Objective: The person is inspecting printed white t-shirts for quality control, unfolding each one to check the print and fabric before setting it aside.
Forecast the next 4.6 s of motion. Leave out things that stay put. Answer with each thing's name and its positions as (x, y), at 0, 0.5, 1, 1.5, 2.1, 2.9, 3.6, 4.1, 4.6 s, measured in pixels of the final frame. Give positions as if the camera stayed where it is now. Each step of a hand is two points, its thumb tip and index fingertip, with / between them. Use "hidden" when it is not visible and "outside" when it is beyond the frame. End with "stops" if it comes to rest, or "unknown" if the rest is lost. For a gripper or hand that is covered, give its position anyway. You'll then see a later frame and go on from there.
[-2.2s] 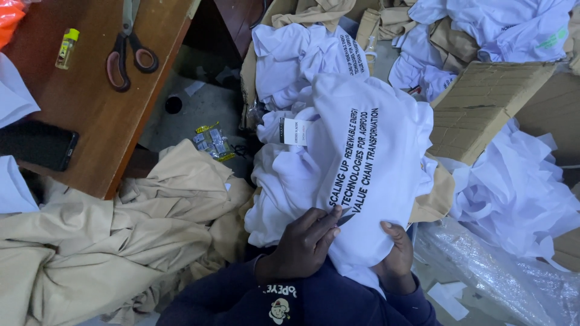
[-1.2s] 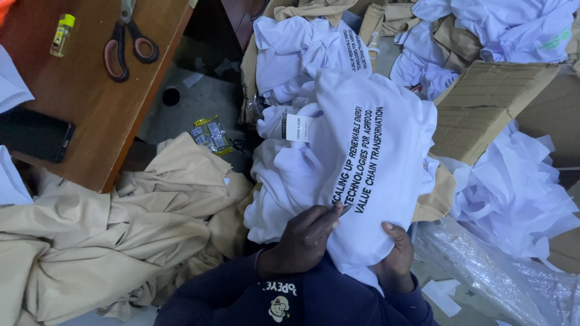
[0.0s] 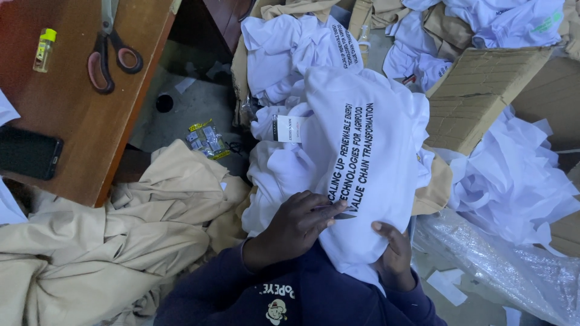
small metal thread snips: (344, 216) (349, 212) (350, 209) (348, 208) (345, 196) (347, 191) (348, 205) (350, 201) (346, 209)
left hand: (331, 222)/(346, 203) (334, 217)/(349, 205) (331, 216)/(349, 198) (340, 214)/(352, 195) (338, 202)/(347, 182) (338, 205)/(346, 187) (341, 210)/(350, 191) (341, 209)/(350, 193) (339, 214)/(347, 197)
right hand: (377, 239)/(372, 229) (372, 239)/(374, 223) (380, 238)/(373, 229) (369, 223)/(369, 205) (382, 225)/(367, 213) (378, 230)/(365, 218) (374, 226)/(363, 215) (374, 228)/(363, 216) (378, 226)/(365, 215)

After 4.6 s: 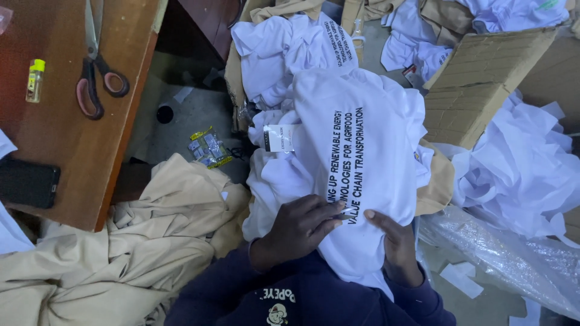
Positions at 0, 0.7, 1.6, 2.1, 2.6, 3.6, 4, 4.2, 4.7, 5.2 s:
small metal thread snips: (343, 216) (345, 219) (348, 211) (344, 200) (361, 243) (341, 201) (339, 202) (340, 201) (343, 197) (341, 196)
left hand: (337, 221)/(343, 204) (340, 224)/(345, 204) (338, 218)/(347, 202) (335, 209)/(343, 193) (351, 240)/(369, 221) (341, 214)/(341, 178) (337, 208)/(339, 184) (338, 208)/(341, 183) (337, 205)/(343, 186) (339, 206)/(341, 180)
right hand: (380, 228)/(367, 217) (379, 227)/(367, 216) (379, 227)/(367, 216) (378, 232)/(365, 224) (374, 229)/(368, 211) (370, 225)/(359, 213) (358, 224)/(384, 171) (357, 225)/(385, 173) (358, 224)/(374, 183) (356, 224)/(392, 160)

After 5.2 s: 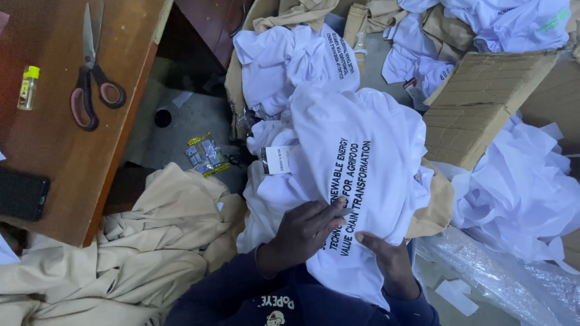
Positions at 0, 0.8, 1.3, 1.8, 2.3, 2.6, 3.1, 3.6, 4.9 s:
small metal thread snips: (343, 213) (345, 212) (342, 223) (345, 223) (346, 215) (329, 207) (338, 202) stops
left hand: (341, 222)/(344, 197) (342, 220)/(346, 196) (337, 230)/(343, 206) (337, 228)/(346, 207) (340, 222)/(348, 203) (330, 225)/(334, 189) (336, 213)/(340, 192) (333, 214)/(339, 195) (337, 212)/(342, 190)
right hand: (357, 240)/(396, 175) (358, 241)/(384, 193) (363, 238)/(364, 217) (362, 237)/(371, 206) (357, 233)/(373, 200) (369, 248)/(367, 237) (368, 249)/(366, 240) (370, 251)/(370, 248) (367, 265)/(365, 259)

